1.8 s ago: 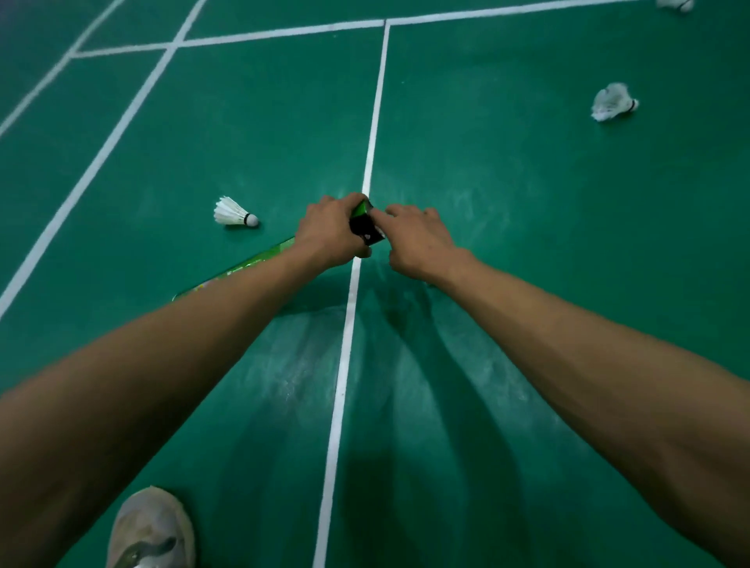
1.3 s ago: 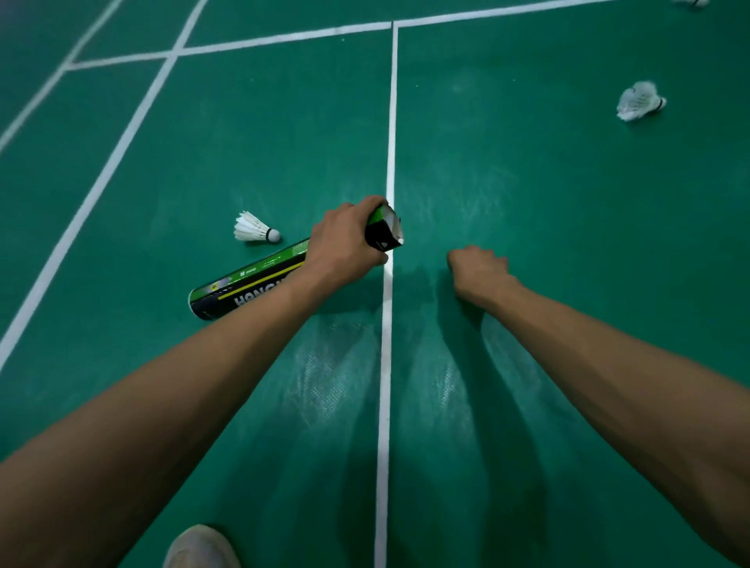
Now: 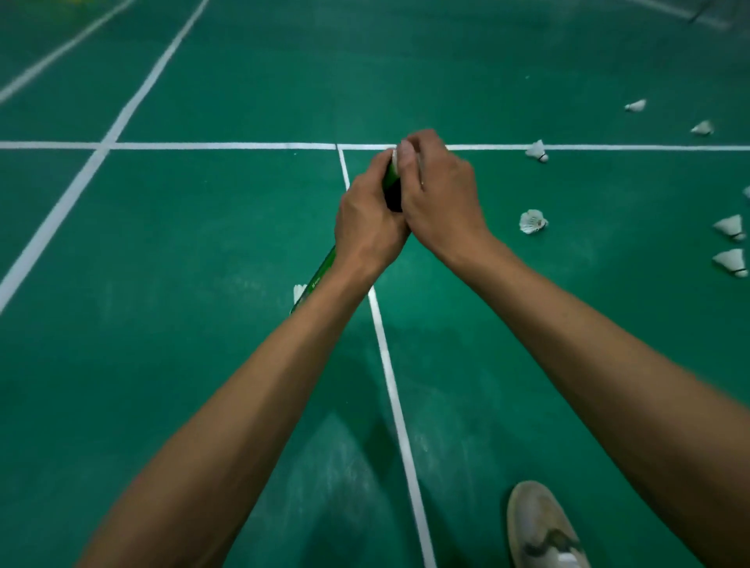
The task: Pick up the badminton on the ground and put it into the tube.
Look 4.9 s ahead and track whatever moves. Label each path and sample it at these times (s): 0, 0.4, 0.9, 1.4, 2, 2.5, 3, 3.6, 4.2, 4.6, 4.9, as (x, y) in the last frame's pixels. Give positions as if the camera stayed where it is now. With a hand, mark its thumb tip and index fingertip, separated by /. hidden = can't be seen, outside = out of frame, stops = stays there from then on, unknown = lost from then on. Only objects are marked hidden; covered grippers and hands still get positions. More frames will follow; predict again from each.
green and black shuttlecock tube: (340, 249) (272, 235) (183, 292) (81, 349) (107, 348) (101, 333) (168, 284) (317, 269) (249, 255) (343, 224) (419, 177)
white feather shuttlecock: (396, 160) (312, 156) hidden hidden hidden hidden hidden hidden hidden hidden hidden
white feather shuttlecock: (299, 294) (299, 294) (299, 294) (299, 294) (249, 318) (219, 218) (227, 207) hidden hidden hidden hidden
left hand: (417, 186)/(409, 159) (346, 202)/(315, 148) (275, 251)/(244, 192) (184, 305)/(144, 250) (202, 312)/(172, 263) (191, 287)/(153, 238) (253, 245)/(215, 191) (395, 259)/(391, 206) (326, 241)/(301, 202) (403, 240)/(394, 189) (469, 194)/(468, 146)
right hand: (406, 145)/(406, 159) (318, 125)/(340, 179) (192, 182)/(238, 240) (180, 206)/(174, 248) (264, 329)/(244, 307) (234, 208)/(238, 209) (250, 167)/(249, 213) (358, 204)/(359, 248) (293, 170)/(319, 230) (415, 154)/(416, 228) (500, 108)/(480, 172)

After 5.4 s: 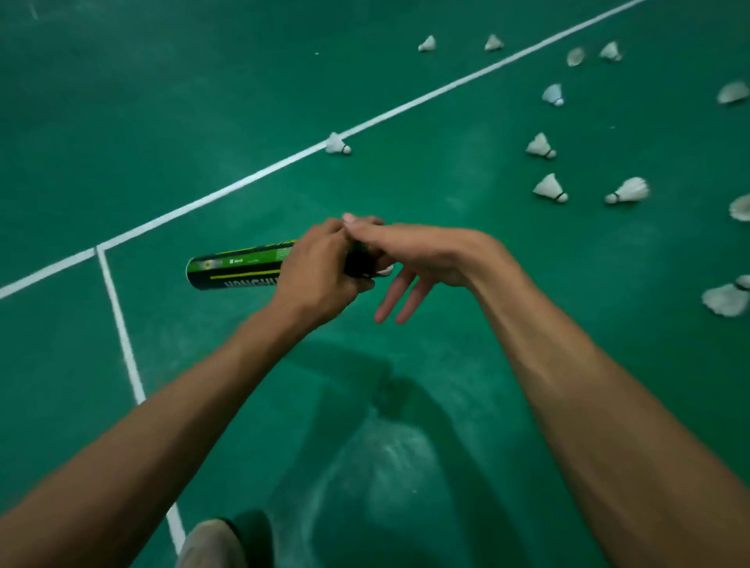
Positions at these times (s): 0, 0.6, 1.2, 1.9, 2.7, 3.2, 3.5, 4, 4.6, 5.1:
green and black shuttlecock tube: (287, 263) (416, 239) (351, 191) (277, 214) (286, 210) (378, 189) (435, 171) (427, 191) (420, 185) (420, 201)
white feather shuttlecock: (339, 249) (339, 249) (340, 246) (341, 241) (356, 252) (413, 160) (489, 149) hidden hidden hidden
left hand: (370, 288)/(375, 223) (484, 265)/(509, 211) (386, 219)/(385, 175) (298, 238)/(294, 206) (310, 233)/(304, 195) (416, 194)/(408, 153) (486, 183)/(478, 126) (487, 202)/(505, 145) (467, 204)/(480, 137) (464, 217)/(485, 168)
right hand: (339, 220)/(347, 260) (462, 189)/(458, 236) (421, 215)/(412, 213) (322, 266)/(319, 250) (371, 252)/(366, 251) (418, 175)/(415, 173) (516, 107)/(520, 145) (480, 205)/(472, 205) (487, 167)/(477, 184) (474, 226)/(455, 216)

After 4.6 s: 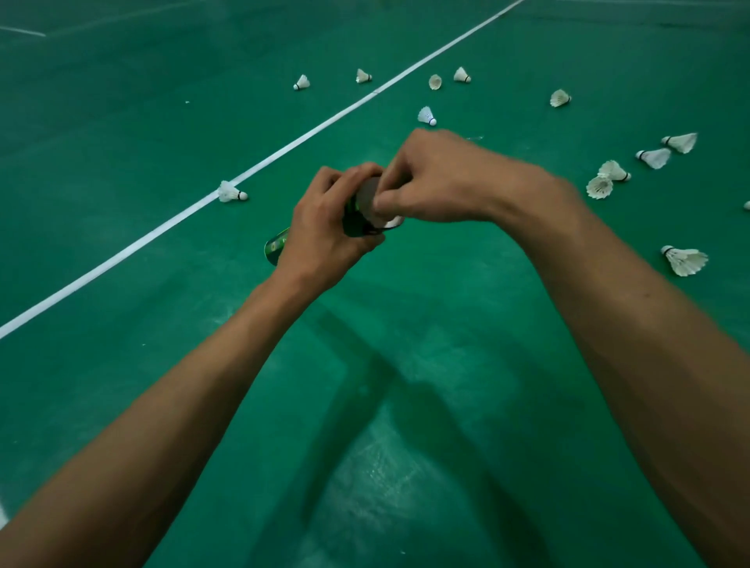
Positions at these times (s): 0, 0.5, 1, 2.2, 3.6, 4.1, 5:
green and black shuttlecock tube: (326, 228) (330, 245) (320, 258) (367, 254) (397, 202) (492, 228) (527, 215)
left hand: (378, 238)/(374, 172) (379, 251)/(387, 200) (372, 265)/(370, 210) (451, 239)/(455, 190) (466, 202)/(461, 144) (556, 237)/(566, 189) (589, 229)/(616, 194)
right hand: (388, 203)/(382, 221) (390, 258)/(369, 251) (389, 239)/(370, 240) (464, 206)/(465, 196) (485, 160)/(477, 144) (583, 210)/(584, 201) (597, 258)/(618, 229)

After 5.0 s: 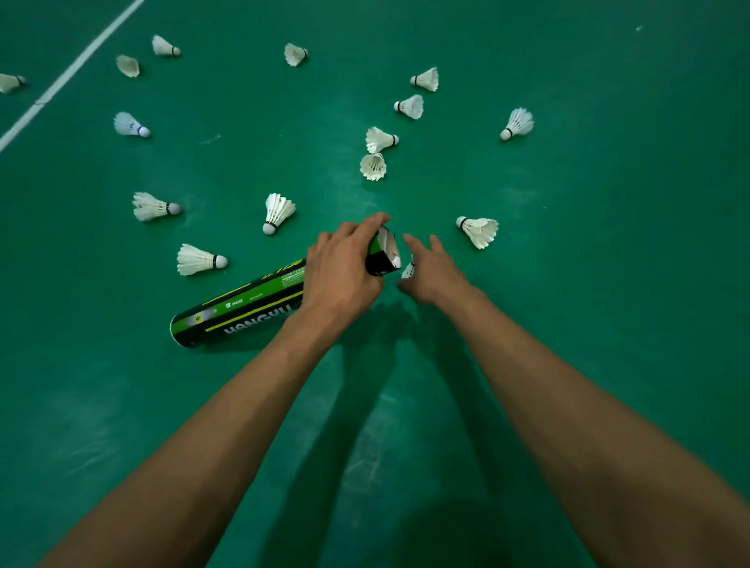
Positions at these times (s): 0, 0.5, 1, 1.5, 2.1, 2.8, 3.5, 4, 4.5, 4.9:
green and black shuttlecock tube: (287, 290) (266, 283) (260, 269) (304, 254) (331, 228) (205, 219) (164, 235) (203, 223) (278, 227) (343, 228)
white feather shuttlecock: (409, 269) (402, 303) (400, 191) (447, 129) (416, 115) hidden hidden hidden hidden hidden
left hand: (372, 274)/(381, 215) (354, 264)/(352, 200) (355, 238)/(344, 166) (402, 215)/(385, 125) (430, 168)/(403, 78) (303, 197)/(271, 122) (277, 227)/(253, 145) (304, 216)/(289, 140) (360, 222)/(361, 160) (433, 210)/(414, 152)
right hand: (402, 285)/(408, 236) (401, 295)/(417, 289) (391, 215)/(406, 152) (403, 118)/(447, 137) (418, 36)/(426, 130) (251, 73)/(285, 157) (217, 129)/(273, 183) (228, 124)/(216, 182) (324, 152)/(325, 194) (479, 215)/(500, 201)

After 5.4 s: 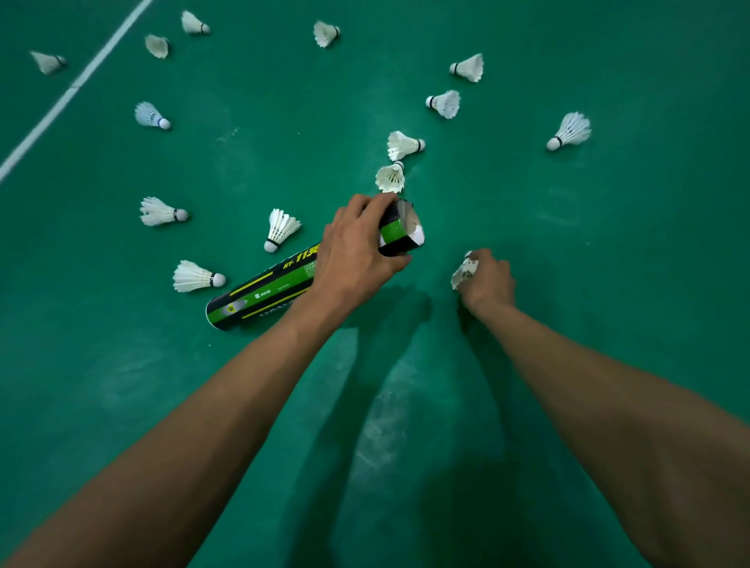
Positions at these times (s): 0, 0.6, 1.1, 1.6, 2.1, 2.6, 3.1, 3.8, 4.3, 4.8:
green and black shuttlecock tube: (312, 271) (208, 300) (196, 278) (155, 254) (58, 231) outside outside outside outside outside
white feather shuttlecock: (465, 272) (377, 170) (308, 195) hidden hidden hidden hidden hidden hidden hidden
white feather shuttlecock: (182, 282) (182, 282) (182, 282) (182, 282) (182, 282) (182, 282) (125, 258) (8, 208) outside hidden
left hand: (407, 261)/(392, 203) (321, 263)/(296, 202) (300, 245)/(272, 184) (261, 223)/(253, 165) (155, 179)/(123, 131) (103, 237)/(68, 188) (37, 297)/outside (31, 273)/outside (18, 265)/outside (16, 281)/outside
right hand: (466, 281)/(474, 263) (395, 175)/(394, 169) (306, 141)/(310, 182) (195, 165)/(202, 201) (44, 100)/(87, 156) (4, 182)/(18, 219) (152, 287)/(137, 263) (36, 201)/(57, 219) outside/(2, 206) outside

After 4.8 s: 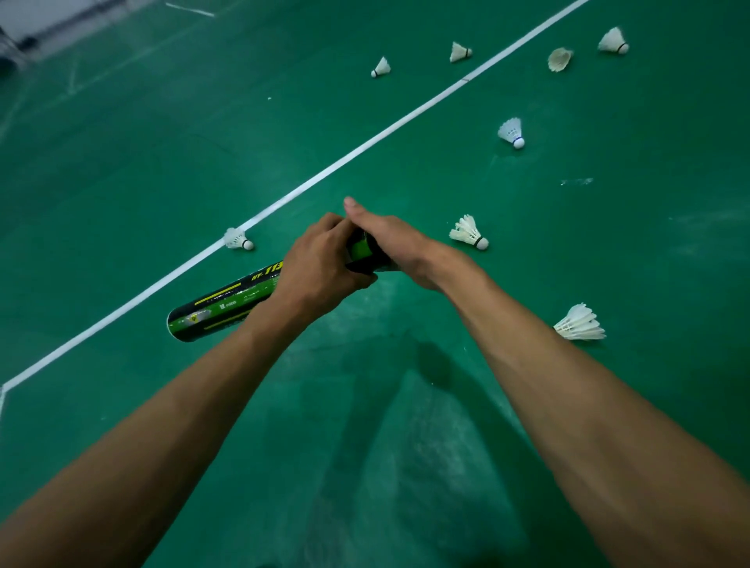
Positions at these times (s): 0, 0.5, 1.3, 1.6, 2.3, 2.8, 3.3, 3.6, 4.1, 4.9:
green and black shuttlecock tube: (277, 286) (318, 278) (362, 219) (349, 219) (350, 220) (365, 225) (392, 252) (423, 237) (426, 225) (418, 207)
white feather shuttlecock: (579, 324) (579, 324) (579, 324) (579, 324) (579, 324) (579, 324) (579, 324) (559, 323) (544, 251) hidden
left hand: (370, 279)/(359, 228) (404, 266)/(387, 222) (457, 217)/(463, 146) (446, 228)/(446, 176) (444, 232)/(447, 181) (458, 233)/(462, 177) (475, 261)/(484, 204) (488, 265)/(499, 210) (475, 254)/(478, 203) (475, 226)/(489, 173)
right hand: (339, 205)/(338, 248) (366, 201)/(374, 238) (459, 117)/(456, 184) (419, 147)/(430, 204) (408, 167)/(414, 208) (422, 184)/(419, 201) (548, 240)/(545, 246) (568, 327)/(596, 309) (558, 254)/(555, 259) (467, 188)/(460, 234)

